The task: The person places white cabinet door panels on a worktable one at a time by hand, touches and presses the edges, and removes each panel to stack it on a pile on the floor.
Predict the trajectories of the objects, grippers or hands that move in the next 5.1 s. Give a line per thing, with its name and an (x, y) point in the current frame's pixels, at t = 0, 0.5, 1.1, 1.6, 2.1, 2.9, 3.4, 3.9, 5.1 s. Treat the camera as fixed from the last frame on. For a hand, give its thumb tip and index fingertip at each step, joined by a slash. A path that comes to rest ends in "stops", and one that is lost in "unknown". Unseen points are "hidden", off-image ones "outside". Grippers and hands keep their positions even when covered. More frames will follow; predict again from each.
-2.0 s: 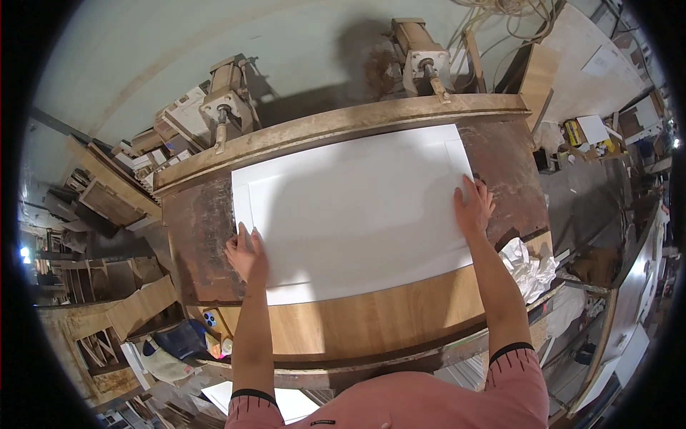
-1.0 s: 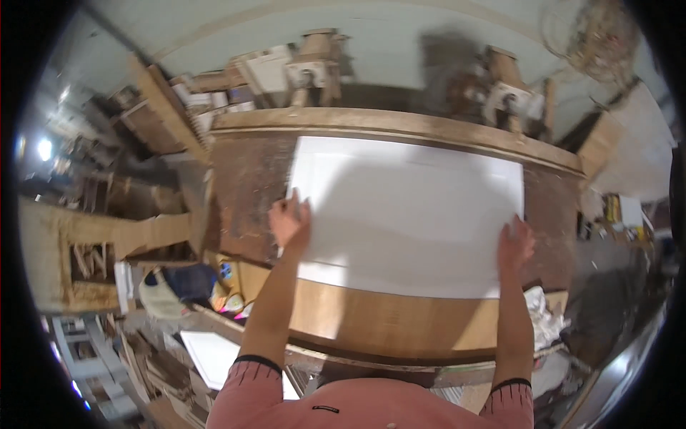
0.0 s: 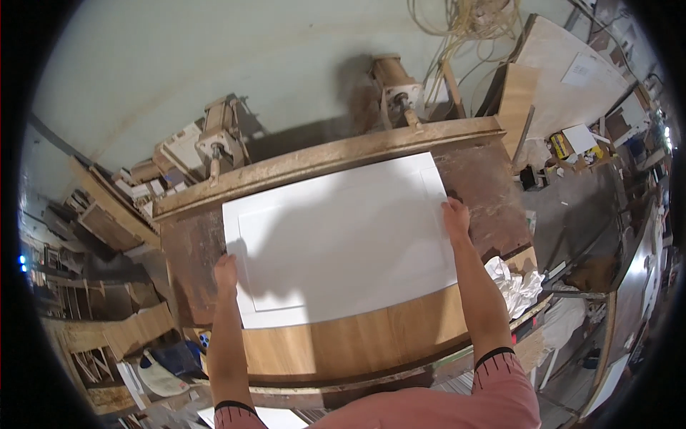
white cabinet door panel: (341, 241) (354, 276) (377, 375) (378, 368) (361, 359) (297, 417) (257, 422) stops
left hand: (233, 253)/(229, 251) (184, 321)/(194, 309) (252, 401)/(261, 386) (262, 411)/(266, 401) (307, 415)/(300, 406) outside outside (291, 428)/(300, 428) outside/(377, 428)
right hand: (443, 200)/(447, 198) (511, 259)/(503, 246) (506, 341)/(486, 338) (492, 353)/(480, 352) (475, 280)/(471, 270) (373, 364)/(375, 351) (267, 392)/(267, 384) (313, 403)/(308, 394) (496, 383)/(497, 381)

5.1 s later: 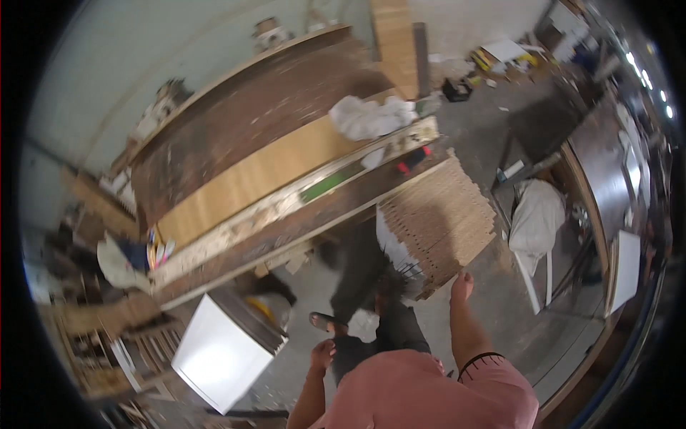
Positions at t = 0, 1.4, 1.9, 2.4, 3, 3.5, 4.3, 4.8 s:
white cabinet door panel: hidden (332, 155) (250, 162) (250, 125) (254, 122) (259, 117) (257, 114) (252, 116)
left hand: (332, 338)/(334, 336) (217, 222)/(240, 208) (158, 233)/(171, 225) (186, 189)/(188, 191) (202, 194)/(196, 187) (193, 160)/(184, 160) stops
right hand: (464, 268)/(468, 270) (484, 257)/(484, 245) (392, 141)/(392, 148) (333, 94)/(338, 92) (327, 105)/(336, 93) (312, 85)/(318, 75) (309, 84)/(315, 75) (315, 85)/(319, 74)

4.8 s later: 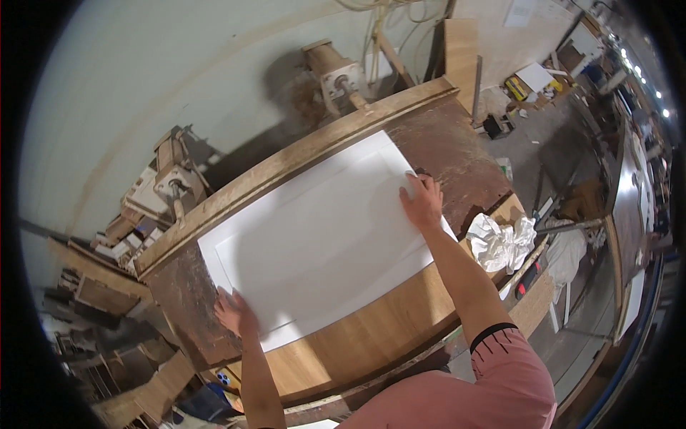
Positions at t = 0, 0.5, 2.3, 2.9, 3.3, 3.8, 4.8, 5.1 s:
white cabinet door panel: (322, 241) (312, 247) (316, 249) (312, 329) (371, 373) (380, 375) (386, 372) (367, 414)
left hand: (235, 293)/(219, 288) (236, 294)/(220, 290) (223, 272)/(223, 274) (207, 386)/(219, 369) (287, 420)/(291, 406) (308, 422)/(308, 417) outside/(357, 427) outside
right hand: (405, 191)/(410, 175) (406, 189)/(411, 173) (428, 166)/(429, 162) (523, 211)/(501, 200) (521, 267)/(499, 272) (509, 310)/(496, 303) (474, 272)/(470, 263) (433, 340)/(423, 330)

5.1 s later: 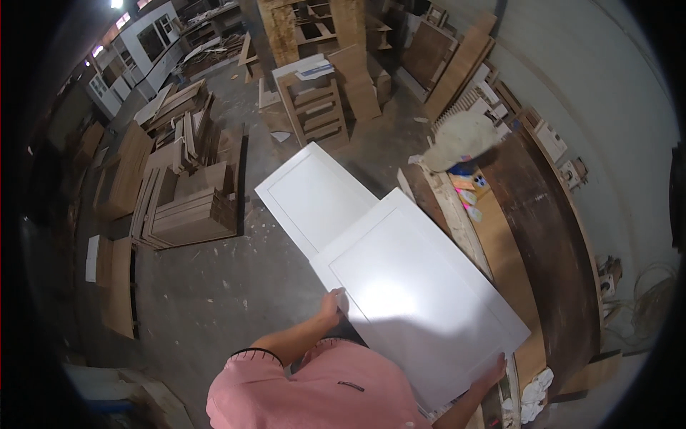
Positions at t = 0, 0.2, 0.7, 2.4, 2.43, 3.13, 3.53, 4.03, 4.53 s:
white cabinet door panel: (420, 300) (382, 268) (331, 215) (335, 208) stops
white cabinet door panel: hidden hidden hidden hidden hidden outside outside (505, 423) (537, 346)
left hand: (340, 287)/(344, 289) (312, 265)/(316, 268) (291, 226)/(287, 220) (331, 316)/(329, 314) (336, 322)/(333, 320) (382, 359)/(384, 351) outside (531, 381)/(528, 382) (520, 209)/(529, 228)
right hand: (500, 356)/(499, 349) (480, 315)/(477, 311) (405, 235)/(406, 235) (378, 421)/(376, 422) (379, 427)/(377, 428) outside outside outside outside

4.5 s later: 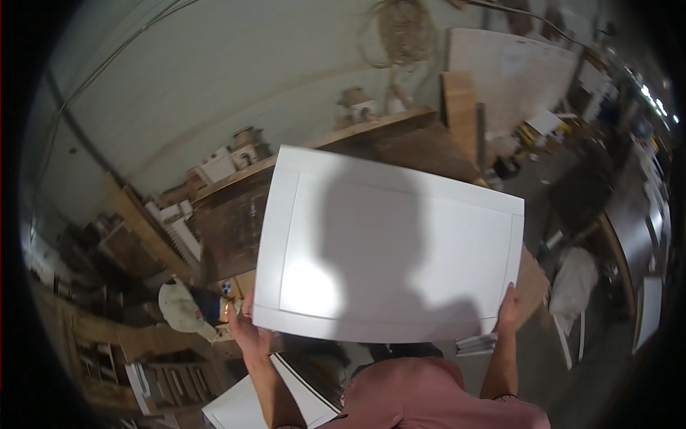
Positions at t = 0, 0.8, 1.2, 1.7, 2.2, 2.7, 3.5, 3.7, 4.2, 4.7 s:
white cabinet door panel: (391, 252) (330, 203) stops
left hand: (227, 305)/(248, 288) (256, 241)/(257, 245) (273, 251)/(259, 244) (266, 225)/(256, 220) stops
right hand: (512, 284)/(505, 288) (409, 187)/(410, 183) (407, 196)/(412, 184) (399, 176)/(401, 163) (395, 173)/(398, 163) (394, 173)/(397, 164) (393, 173)/(396, 164) (398, 172)/(400, 162) (399, 171)/(401, 161) (387, 165)/(394, 153)

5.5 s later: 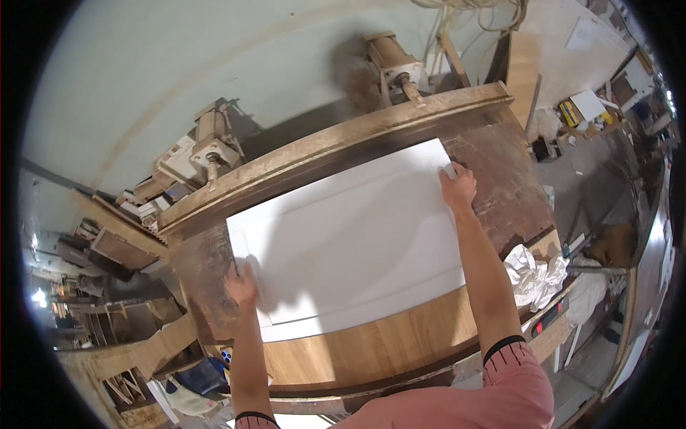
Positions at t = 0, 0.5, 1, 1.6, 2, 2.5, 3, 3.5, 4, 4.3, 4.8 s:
white cabinet door panel: (347, 243) (339, 265) (364, 393) (380, 370) (382, 364) (391, 366) (399, 364) (392, 354) (383, 365) (388, 362) (361, 392)
left hand: (247, 264)/(234, 259) (205, 295)/(218, 288) (233, 404)/(257, 395) (317, 427)/(300, 410) (305, 412)/(304, 405) (279, 360)/(257, 351) (273, 342)/(270, 336) (277, 389)/(265, 382) (298, 411)/(306, 397) (330, 410)/(337, 401) outside/(354, 428)
right hand: (443, 171)/(455, 162) (521, 174)/(514, 171) (594, 318)/(565, 307) (537, 329)/(529, 319) (529, 331)/(521, 323) (516, 322)/(510, 319) (519, 331)/(512, 326) (510, 336)/(510, 326) (509, 344)/(504, 333) (517, 308)/(508, 301) (458, 335)/(460, 320)

